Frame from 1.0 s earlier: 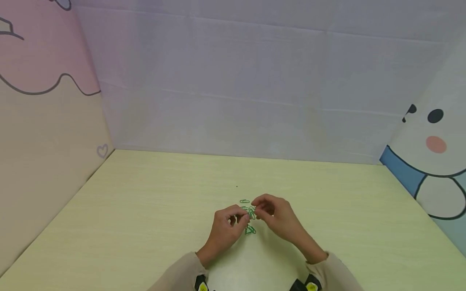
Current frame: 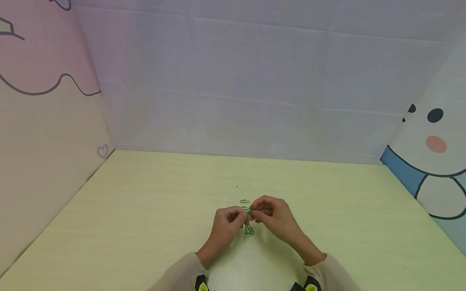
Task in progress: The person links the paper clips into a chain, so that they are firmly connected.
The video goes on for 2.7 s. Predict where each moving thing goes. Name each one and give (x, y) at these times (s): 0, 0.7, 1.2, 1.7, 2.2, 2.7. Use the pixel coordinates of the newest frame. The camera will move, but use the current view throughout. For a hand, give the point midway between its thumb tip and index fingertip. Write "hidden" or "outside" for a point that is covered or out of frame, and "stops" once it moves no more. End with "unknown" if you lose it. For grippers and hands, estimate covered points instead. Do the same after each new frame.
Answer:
right hand: (250, 212) (250, 210) (252, 205) (249, 209) (247, 208) (267, 196)

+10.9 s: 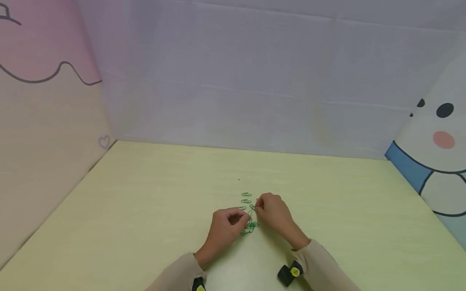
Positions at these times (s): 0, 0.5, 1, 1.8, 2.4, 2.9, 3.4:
right hand: (257, 210) (257, 211) (249, 213) (247, 214) (248, 216) (254, 207) (255, 205)

